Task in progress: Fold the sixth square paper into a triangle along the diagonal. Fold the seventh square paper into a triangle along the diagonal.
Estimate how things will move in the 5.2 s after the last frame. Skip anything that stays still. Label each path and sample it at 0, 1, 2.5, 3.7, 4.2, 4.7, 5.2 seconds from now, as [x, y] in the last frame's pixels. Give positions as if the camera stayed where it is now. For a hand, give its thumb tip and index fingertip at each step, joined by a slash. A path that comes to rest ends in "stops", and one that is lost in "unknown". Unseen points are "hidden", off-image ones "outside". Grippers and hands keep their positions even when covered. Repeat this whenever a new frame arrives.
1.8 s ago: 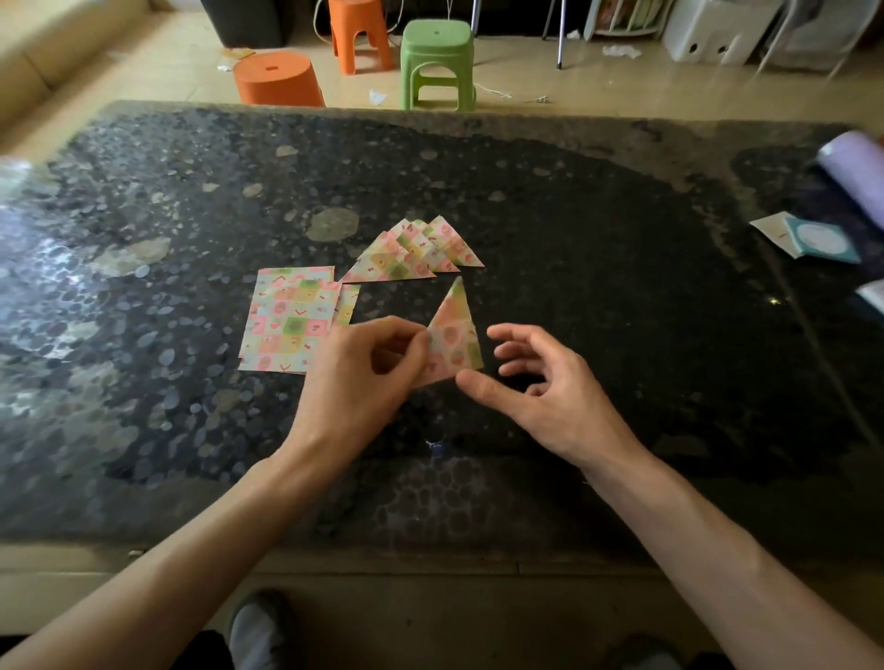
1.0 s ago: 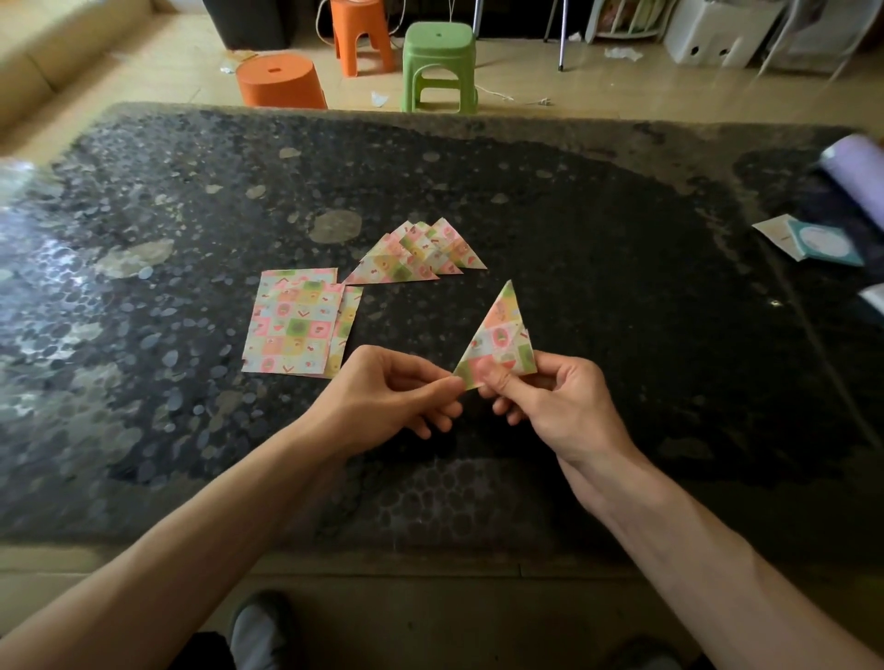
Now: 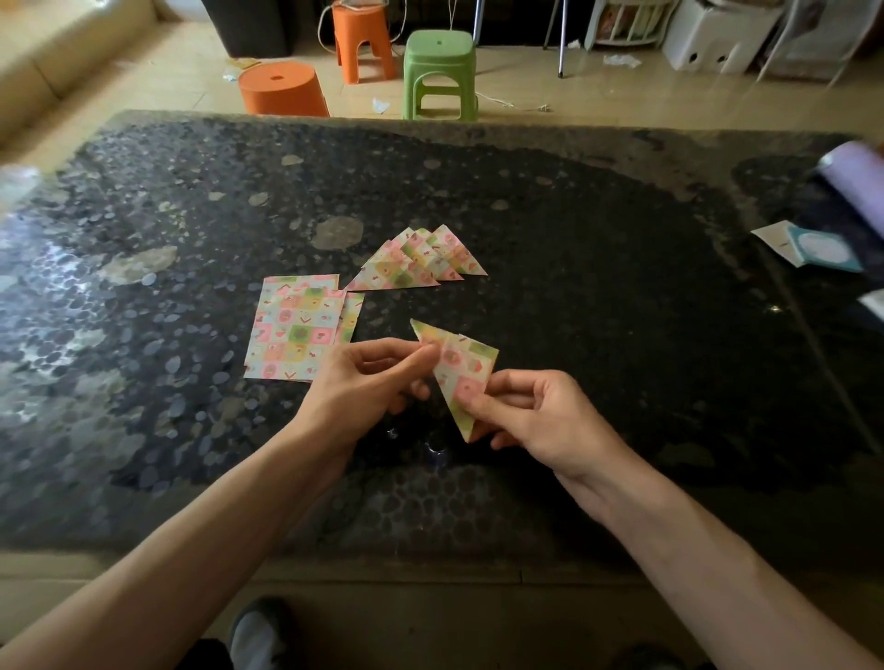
folded patterned paper triangle: [461, 372] [428, 268] [430, 278] stops
patterned origami sheet with white back: [294, 334] [294, 334] [408, 373] [451, 386] [451, 392] [413, 400] [410, 408]
left hand: [437, 349]/[442, 358] [330, 339]/[343, 329] [387, 377]/[398, 344] [403, 408]/[413, 401] [431, 445]/[435, 428] [433, 441]/[438, 428] [433, 425]/[425, 435]
right hand: [458, 392]/[459, 387] [476, 277]/[472, 275] [424, 379]/[427, 360] [491, 376]/[480, 370] [493, 412]/[477, 405] [464, 438]/[454, 430] [469, 429]/[471, 425]

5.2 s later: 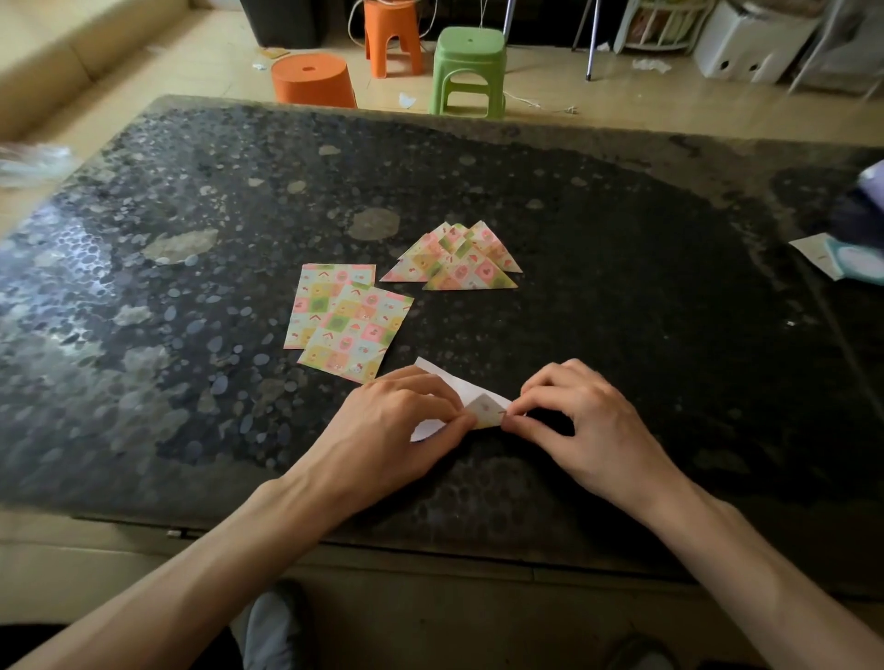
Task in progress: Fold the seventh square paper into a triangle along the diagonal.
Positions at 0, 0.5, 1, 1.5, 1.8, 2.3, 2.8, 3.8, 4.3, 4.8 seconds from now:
left hand: [474, 416]/[462, 427] [460, 404]/[441, 416] [461, 400]/[431, 414] [461, 402]/[434, 388] [461, 399]/[460, 383] stops
right hand: [507, 423]/[507, 419] [506, 406]/[512, 403] [496, 395]/[510, 397] [491, 391]/[511, 393] [491, 392]/[510, 392] [492, 394]/[511, 394] [493, 394]/[512, 394] [507, 406]/[507, 400] [505, 409]/[510, 403] [509, 413]/[511, 407]

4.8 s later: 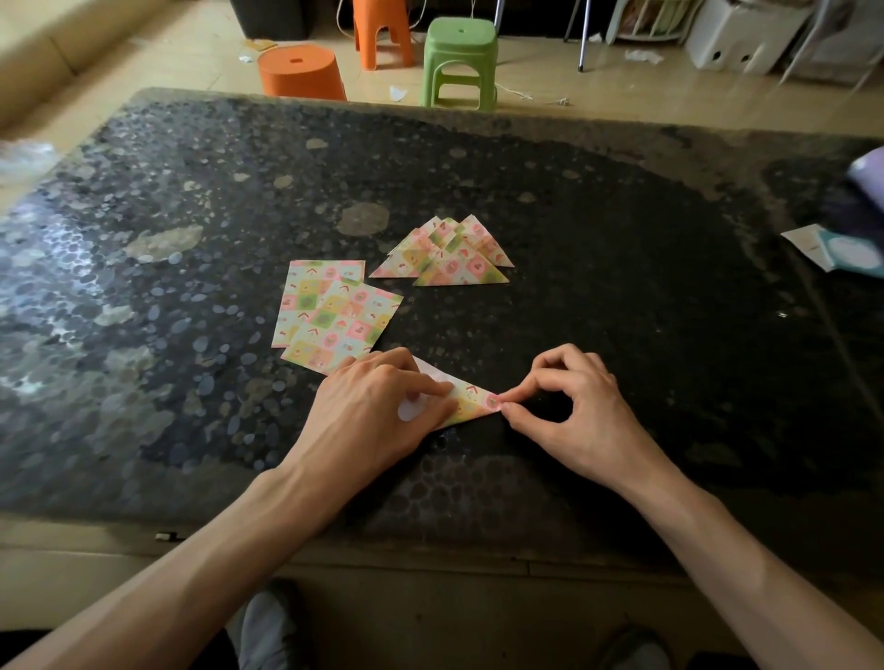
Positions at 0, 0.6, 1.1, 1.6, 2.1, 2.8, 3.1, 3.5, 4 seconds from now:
patterned origami sheet with white back: [435, 395] [436, 395] [437, 395] [436, 394] [436, 395] [444, 375] stops
left hand: [458, 398]/[454, 385] [460, 406]/[454, 385] [460, 408]/[455, 388] [459, 410]/[452, 388] [456, 407]/[451, 386] [453, 421]/[456, 414] [464, 401]/[464, 399] [451, 378]/[427, 388] [449, 375]/[424, 377]
right hand: [501, 409]/[503, 404] [499, 412]/[502, 406] [529, 406]/[510, 399] [496, 401]/[509, 395] [495, 404]/[507, 397] [500, 417]/[490, 407] [497, 400]/[495, 397] [489, 380]/[509, 392] [499, 400]/[490, 388]

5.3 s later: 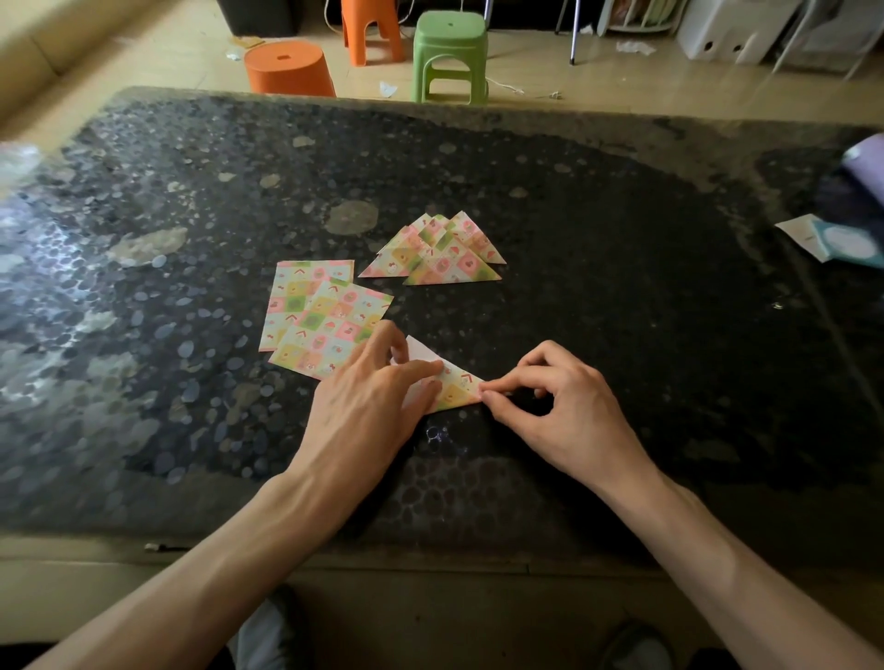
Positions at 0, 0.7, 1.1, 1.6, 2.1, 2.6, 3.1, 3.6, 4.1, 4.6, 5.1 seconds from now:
left hand: [440, 382]/[444, 360] [452, 398]/[463, 383] [427, 413]/[440, 393] [408, 418]/[435, 386] [406, 419]/[435, 387] [406, 418]/[436, 383] [413, 414]/[437, 387] [437, 405]/[435, 385] [436, 409]/[435, 387] [431, 407]/[436, 386] [424, 407]/[435, 385]
right hand: [485, 396]/[482, 384] [455, 397]/[494, 396] [450, 402]/[490, 391] [442, 404]/[487, 391] [406, 408]/[477, 385] [407, 406]/[472, 381] [445, 402]/[476, 359] [459, 400]/[477, 360] [485, 399]/[481, 353] [510, 400]/[490, 352] [515, 398]/[490, 352]

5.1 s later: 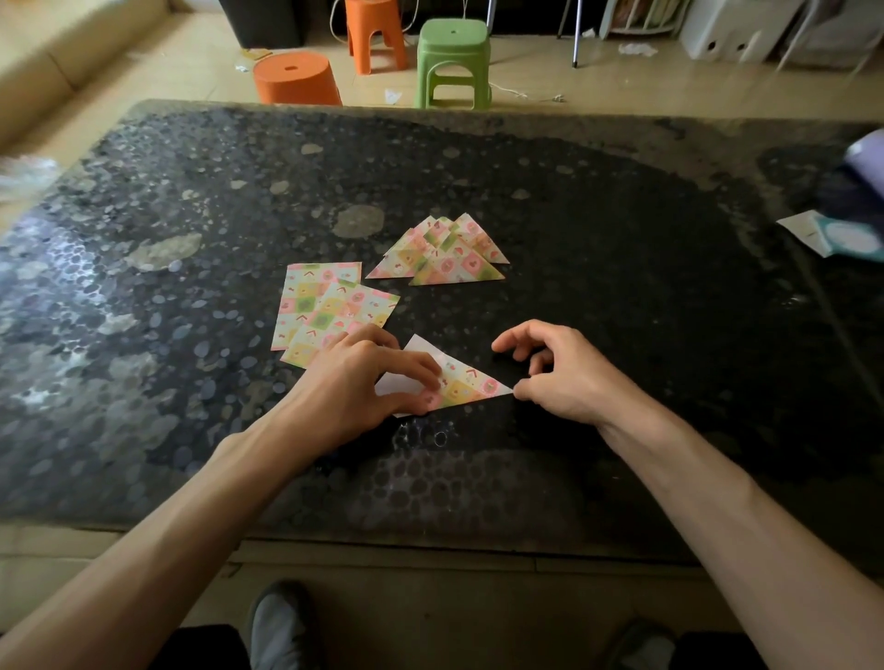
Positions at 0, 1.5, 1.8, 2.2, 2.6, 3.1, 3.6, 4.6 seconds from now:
left hand: [430, 401]/[441, 381] [427, 361]/[407, 316] [456, 432]/[458, 404] [458, 396]/[451, 395] [458, 396]/[449, 392] stops
right hand: [519, 393]/[493, 348] [466, 410]/[461, 398] [476, 414]/[466, 401] [480, 409]/[477, 396] [467, 397]/[467, 379] [469, 397]/[467, 382] [468, 398]/[466, 384] [462, 396]/[464, 382]

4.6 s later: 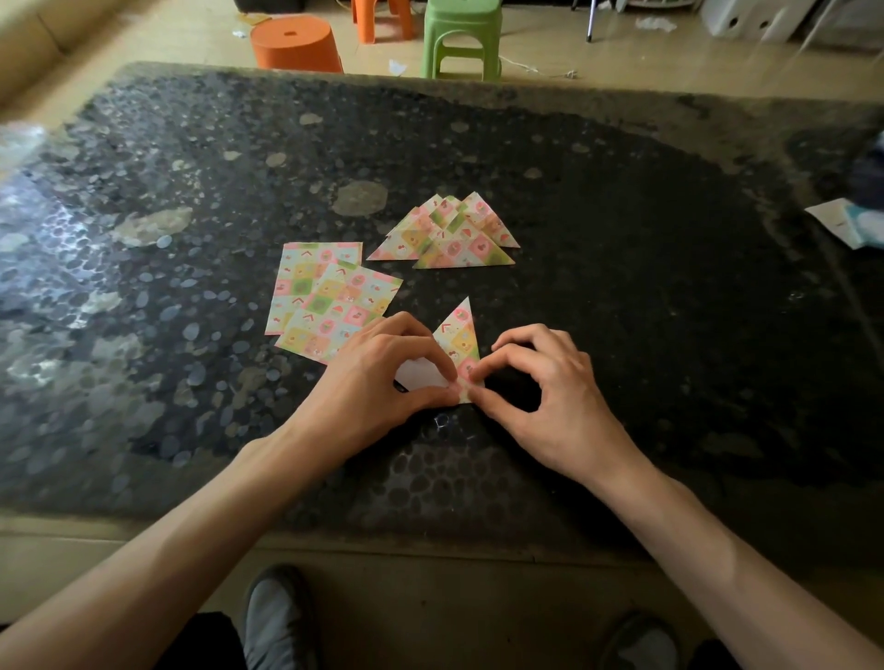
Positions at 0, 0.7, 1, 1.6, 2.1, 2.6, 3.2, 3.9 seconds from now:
left hand: [463, 397]/[454, 382] [463, 398]/[447, 375] [467, 395]/[448, 366] [455, 401]/[453, 372] [447, 399]/[440, 375] [448, 404]/[439, 383] stops
right hand: [468, 390]/[470, 374] [468, 389]/[466, 374] [455, 392]/[464, 377] [445, 393]/[463, 375] [438, 393]/[465, 377] [440, 395]/[465, 379] [446, 392]/[463, 381] [472, 393]/[465, 373]

